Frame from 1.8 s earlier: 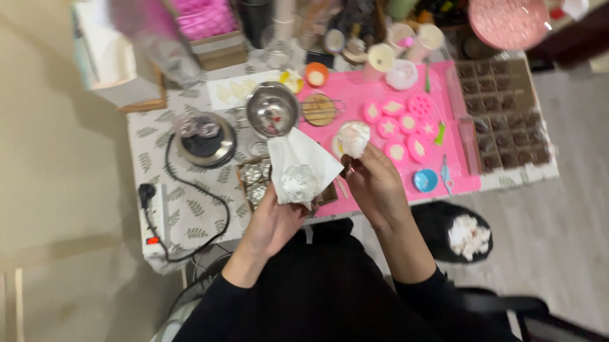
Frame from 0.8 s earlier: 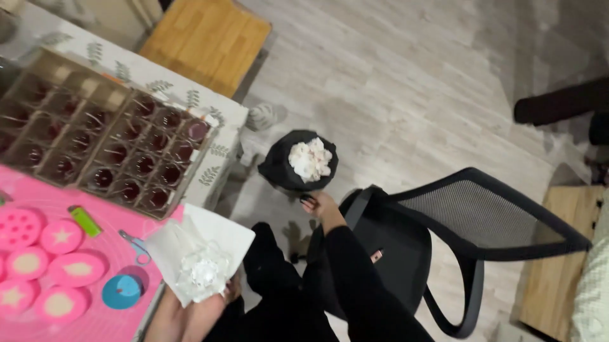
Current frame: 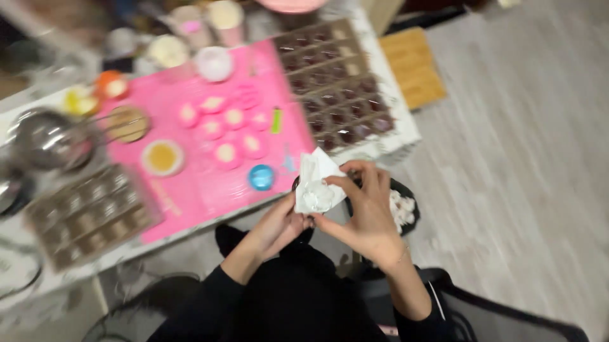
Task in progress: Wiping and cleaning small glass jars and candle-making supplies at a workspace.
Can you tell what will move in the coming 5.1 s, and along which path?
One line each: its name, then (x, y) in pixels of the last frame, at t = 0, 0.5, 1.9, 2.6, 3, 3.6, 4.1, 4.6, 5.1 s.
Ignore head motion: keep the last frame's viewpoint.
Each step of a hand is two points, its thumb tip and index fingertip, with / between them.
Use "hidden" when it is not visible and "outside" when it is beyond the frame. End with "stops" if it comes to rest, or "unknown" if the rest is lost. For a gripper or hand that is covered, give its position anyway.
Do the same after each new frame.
small flower-shaped glass jar: (319, 195) (200, 193) hidden (202, 182) stops
white paper towel: (317, 179) (190, 203) (59, 214) (53, 209) (97, 197) (195, 177) (234, 214) (228, 216) (207, 179)
left hand: (296, 189)/(317, 189) (182, 211)/(197, 209) outside (16, 319)/outside (69, 214)/(99, 189) (171, 208)/(179, 200) (233, 239)/(221, 233) (208, 226)/(199, 223) (215, 224)/(221, 210)
right hand: (317, 217)/(327, 184) (204, 198)/(204, 181) (73, 198)/(52, 198) (56, 194)/(52, 194) (109, 191)/(92, 168) (217, 158)/(209, 162) (248, 212)/(242, 204) (240, 216)/(234, 214) (216, 178)/(215, 155)

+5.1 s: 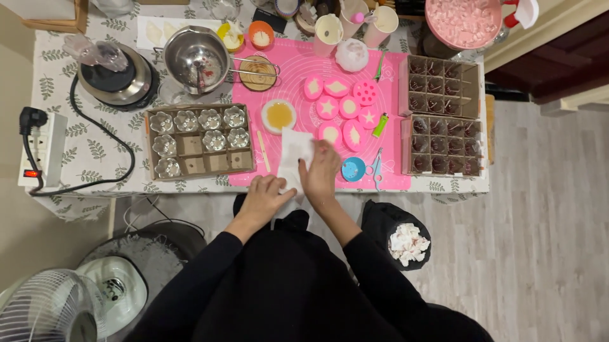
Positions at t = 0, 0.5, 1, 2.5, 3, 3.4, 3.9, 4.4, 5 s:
small flower-shaped glass jar: (298, 155) (306, 152) (317, 147) (302, 149) (241, 158) (180, 144) (174, 132) (212, 143) (255, 117)
white paper towel: (295, 158) (289, 164) (338, 148) (324, 143) (264, 148) (202, 165) (215, 134) (244, 127) (274, 115)
left hand: (280, 200)/(293, 191) (280, 191)/(276, 179) (283, 167)/(294, 146) (246, 154)/(266, 136) (214, 158)/(247, 152) (162, 155)/(202, 153) (147, 161)/(114, 122) (189, 182)/(172, 112) (209, 156)/(179, 102)
right hand: (302, 161)/(314, 141) (296, 161)/(294, 157) (336, 154)/(322, 144) (324, 149)/(306, 139) (264, 156)/(257, 150) (210, 173)/(211, 159) (214, 142)/(208, 126) (244, 134)/(231, 126) (279, 122)/(266, 113)

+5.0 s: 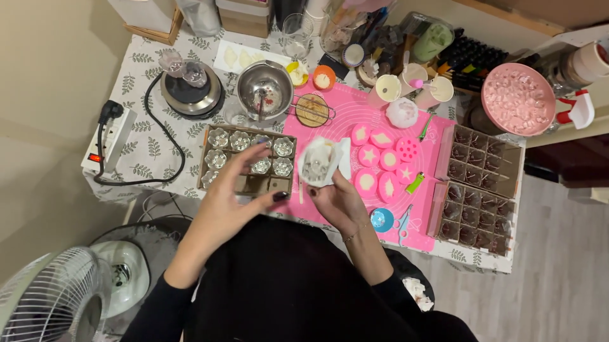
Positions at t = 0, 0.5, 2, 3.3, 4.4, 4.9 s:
small flower-shaped glass jar: (317, 163) (316, 162) (300, 174) (245, 162) stops
white paper towel: (328, 160) (331, 160) (317, 165) (279, 178) (282, 216) (332, 249)
left hand: (277, 197)/(262, 143) (262, 186)/(244, 146) (252, 174)/(241, 148) (141, 153)/(138, 127) (272, 212)/(282, 207) (310, 216)/(324, 201)
right hand: (333, 168)/(320, 155) (331, 170)/(319, 164) (320, 178)/(311, 173) (294, 190)/(287, 178) (294, 216)/(293, 202) (358, 247)/(345, 240)

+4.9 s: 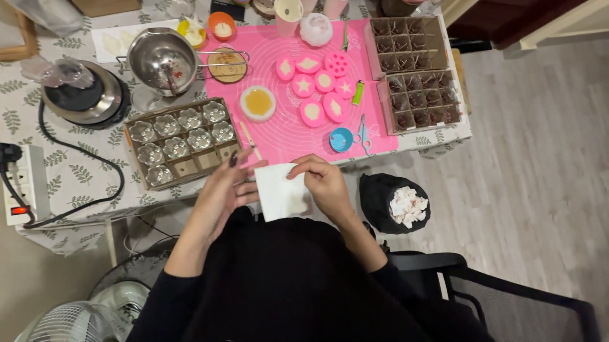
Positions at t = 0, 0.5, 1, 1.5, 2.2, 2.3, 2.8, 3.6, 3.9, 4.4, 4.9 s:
white paper towel: (283, 191) (260, 199) (231, 209) (158, 163) (105, 71) (117, 76) (120, 67) (124, 54) (115, 55) (120, 57) (125, 59)
blue silicone cupcake mold: (341, 140) (341, 140) (299, 151) (186, 121) (148, 58) (155, 60) (159, 63) (155, 53) (153, 56) (161, 72) (159, 61)
left hand: (240, 167)/(250, 147) (245, 185)/(255, 184) (247, 181)/(250, 172) (163, 133)/(167, 127) (110, 70)/(116, 46) (111, 79)/(127, 56) (122, 65)/(142, 62) (136, 55)/(139, 50) (127, 60)/(135, 48) (133, 70)/(141, 72) (129, 68)/(137, 61)
right hand: (307, 179)/(291, 178) (350, 150)/(357, 149) (314, 148)/(312, 150) (204, 118)/(206, 120) (167, 57)/(157, 47) (176, 61)/(163, 52) (177, 57)/(163, 59) (168, 58)/(162, 46) (167, 54)/(162, 50) (173, 67)/(164, 67) (176, 61)/(170, 61)

